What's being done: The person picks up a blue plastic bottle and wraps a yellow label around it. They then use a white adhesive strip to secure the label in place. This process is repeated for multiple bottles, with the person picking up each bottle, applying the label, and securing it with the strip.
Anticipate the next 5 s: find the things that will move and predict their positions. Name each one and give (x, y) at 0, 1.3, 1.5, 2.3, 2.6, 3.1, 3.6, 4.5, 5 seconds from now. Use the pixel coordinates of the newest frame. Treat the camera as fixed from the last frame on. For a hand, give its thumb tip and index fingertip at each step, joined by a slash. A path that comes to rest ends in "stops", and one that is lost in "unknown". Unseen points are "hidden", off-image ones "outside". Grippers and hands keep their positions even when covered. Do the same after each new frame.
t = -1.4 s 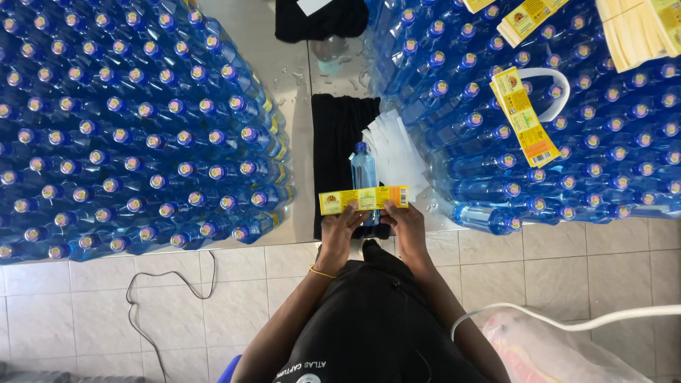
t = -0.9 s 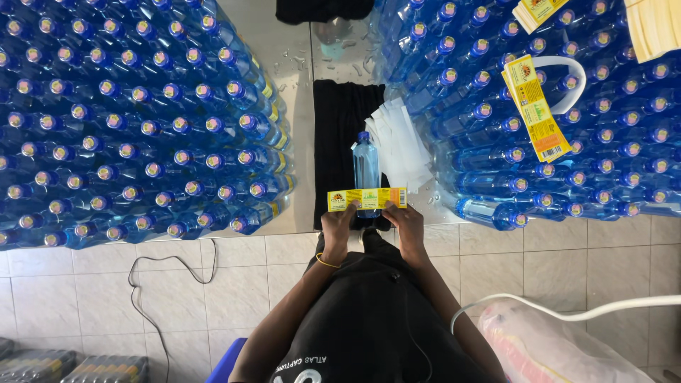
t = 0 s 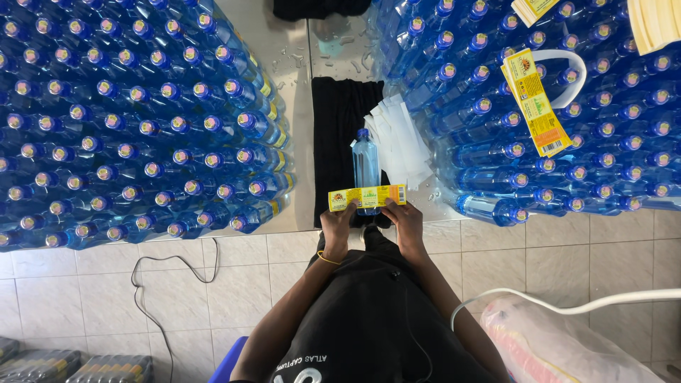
blue plastic bottle: (366, 172) (357, 189) (363, 188) (403, 168) (366, 180) (308, 113) (274, 85) stops
yellow label: (367, 197) (386, 199) (390, 213) (389, 192) (364, 208) hidden hidden (287, 100) (287, 100)
left hand: (359, 201)/(353, 207) (365, 178)/(339, 169) (382, 192)/(357, 172) (392, 224)/(372, 187) (373, 221)/(349, 185) (330, 223)/(315, 194) (293, 174)/(305, 155) (448, 92)/(441, 52) (426, 91)/(392, 70)
right hand: (386, 198)/(385, 199) (390, 226)/(417, 195) (376, 219)/(398, 186) (373, 201)/(384, 171) (352, 219)/(366, 179) (295, 127)/(308, 108) (297, 151)/(302, 122) (534, 147)/(540, 131) (544, 138)/(543, 131)

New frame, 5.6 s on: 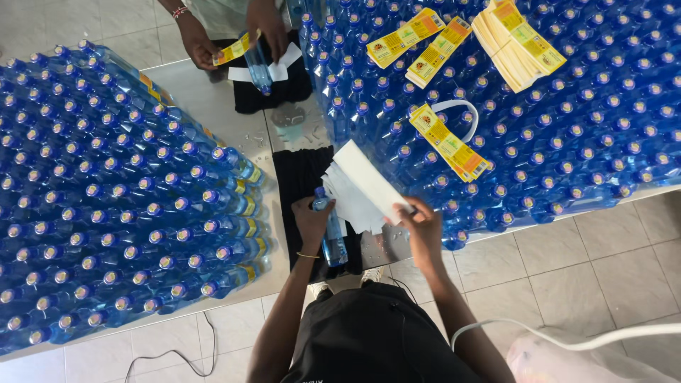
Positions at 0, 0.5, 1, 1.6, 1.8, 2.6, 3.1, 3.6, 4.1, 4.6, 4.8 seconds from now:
yellow label: (371, 181) (338, 217) (330, 218) (324, 221) (323, 223) (331, 224) (349, 214) (338, 235) (350, 223) (355, 234) (363, 237)
white backing strip: hidden hidden hidden hidden hidden hidden (324, 211) (340, 214) (328, 248) (351, 232) (353, 226)
left hand: (332, 198)/(314, 197) (303, 197)/(306, 194) (320, 220)/(322, 208) (318, 220)/(323, 219) (318, 219)/(325, 218) (328, 223)/(333, 221) (308, 220)/(313, 221) (314, 213)/(317, 210) (305, 219)/(315, 220) (367, 244)/(359, 210) (359, 227)/(363, 215)
right hand: (395, 212)/(397, 201) (360, 235)/(360, 225) (323, 225)/(321, 208) (324, 228)/(320, 212) (325, 230)/(321, 214) (332, 226)/(329, 215) (371, 215)/(362, 219) (381, 216)/(377, 206) (367, 218)/(364, 215) (364, 225)/(361, 217) (366, 224)/(361, 219)

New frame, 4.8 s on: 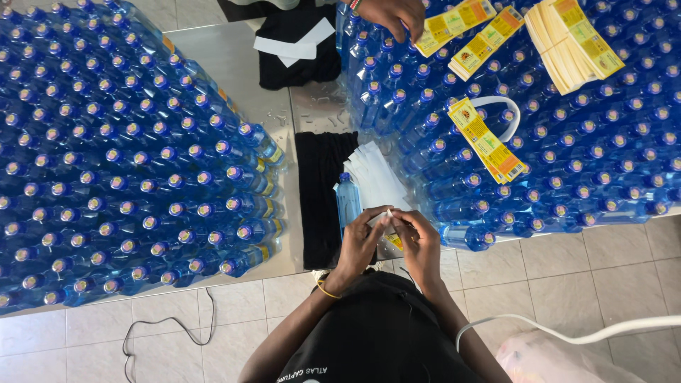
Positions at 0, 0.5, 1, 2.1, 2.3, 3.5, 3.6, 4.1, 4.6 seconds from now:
yellow label: (392, 232) (416, 209) (421, 218) (367, 214) (359, 223) (350, 235) stops
white backing strip: (381, 219) (366, 174) (380, 174) hidden hidden hidden hidden hidden hidden
left hand: (387, 222)/(392, 209) (364, 165)/(368, 169) (372, 164)/(364, 169) (320, 230)/(348, 223) (324, 236)/(345, 226) (342, 240)/(326, 238) stops
right hand: (396, 219)/(391, 214) (445, 226)/(445, 219) (420, 238)/(417, 231) (355, 242)/(349, 230) (362, 239)/(349, 226) (362, 236)/(365, 240) stops

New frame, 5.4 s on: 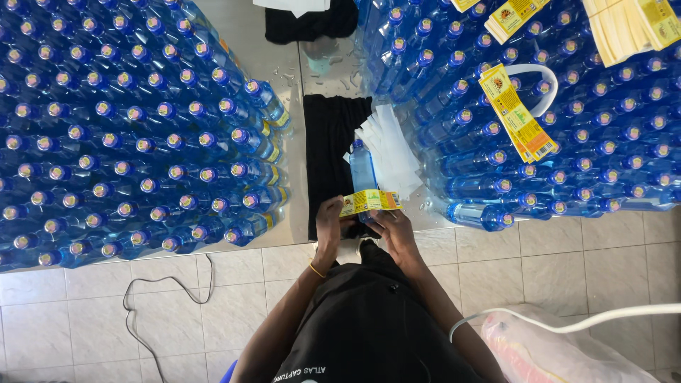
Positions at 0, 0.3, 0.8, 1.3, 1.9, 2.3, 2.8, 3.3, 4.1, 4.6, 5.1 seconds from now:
blue plastic bottle: (365, 181) (365, 191) (397, 193) (379, 209) (333, 224) (299, 166) (272, 128) stops
yellow label: (369, 201) (387, 213) (414, 199) (369, 226) (328, 236) (296, 175) (290, 158) (284, 141) stops
blue plastic bottle: hidden hidden hidden hidden hidden hidden hidden hidden (371, 104) (362, 202) (347, 202)
yellow label: hidden hidden hidden hidden hidden hidden hidden (507, 103) (481, 151) (386, 199) (374, 200)
left hand: (341, 199)/(338, 197) (375, 180)/(349, 169) (416, 191)/(378, 177) (400, 227)/(354, 186) (334, 244)/(313, 214) (324, 219)/(282, 188) (333, 233)/(317, 208) (382, 95)/(365, 60) (344, 95)/(310, 87) (364, 173)/(348, 168) (348, 189)/(348, 182)
right hand: (370, 210)/(380, 201) (383, 237)/(402, 206) (405, 219)/(420, 186) (373, 243)/(375, 209) (316, 252)/(314, 209) (292, 185)/(300, 151) (284, 149)/(298, 119) (511, 132)/(524, 117) (494, 171)/(495, 170) (399, 209)/(398, 195) (390, 210)/(392, 192)

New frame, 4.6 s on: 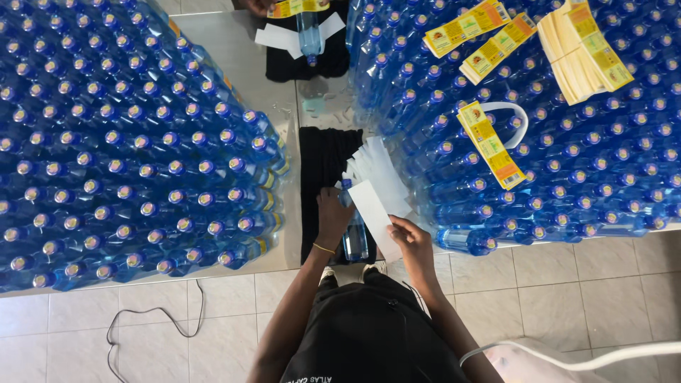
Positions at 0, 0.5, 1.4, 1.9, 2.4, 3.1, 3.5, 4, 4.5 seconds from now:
yellow label: (377, 220) (365, 222) (362, 237) (354, 251) (362, 239) (364, 242) (360, 236) (373, 237) (369, 230)
left hand: (357, 198)/(341, 193) (340, 211)/(340, 205) (346, 230)/(349, 228) (355, 232)/(348, 218) (364, 235)/(365, 225) (359, 226)/(364, 224) (345, 222)/(354, 224) (363, 227)/(368, 222) (357, 222)/(364, 223)
right hand: (389, 230)/(388, 217) (380, 231)/(381, 214) (353, 242)/(359, 215) (366, 234)/(363, 232) (367, 232)/(365, 231) (368, 230)/(366, 226) (381, 228)/(380, 223) (371, 229)/(371, 227) (369, 228)/(368, 223)

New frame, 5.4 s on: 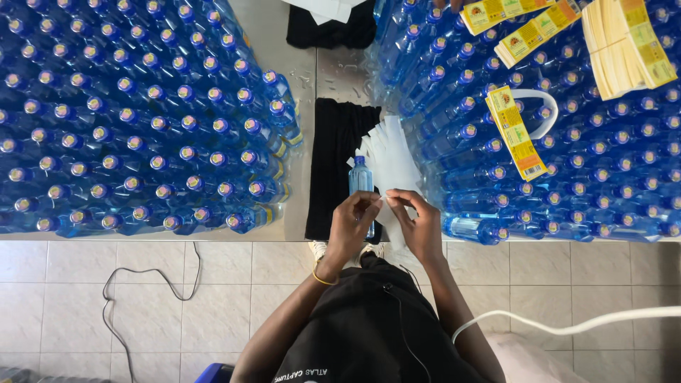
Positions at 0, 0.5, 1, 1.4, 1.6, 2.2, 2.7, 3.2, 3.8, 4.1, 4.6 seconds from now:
yellow label: (389, 218) (384, 225) (386, 219) (440, 206) (483, 194) (387, 209) (389, 206) (363, 217) stops
white backing strip: hidden hidden (377, 217) (350, 200) (333, 192) (418, 186) stops
left hand: (379, 204)/(379, 199) (389, 210)/(391, 207) (375, 210)/(377, 207) (307, 199)/(309, 194) (296, 196)/(297, 192) (375, 247)/(369, 226) (364, 248)/(359, 231) (354, 218)/(353, 224) (352, 223)/(350, 230) stops
right hand: (389, 199)/(388, 193) (384, 211)/(378, 206) (402, 200)/(391, 199) (491, 207)/(479, 202) (525, 211)/(522, 204) (395, 199)/(389, 203) (393, 207)/(396, 205) (374, 221)/(374, 220) stops

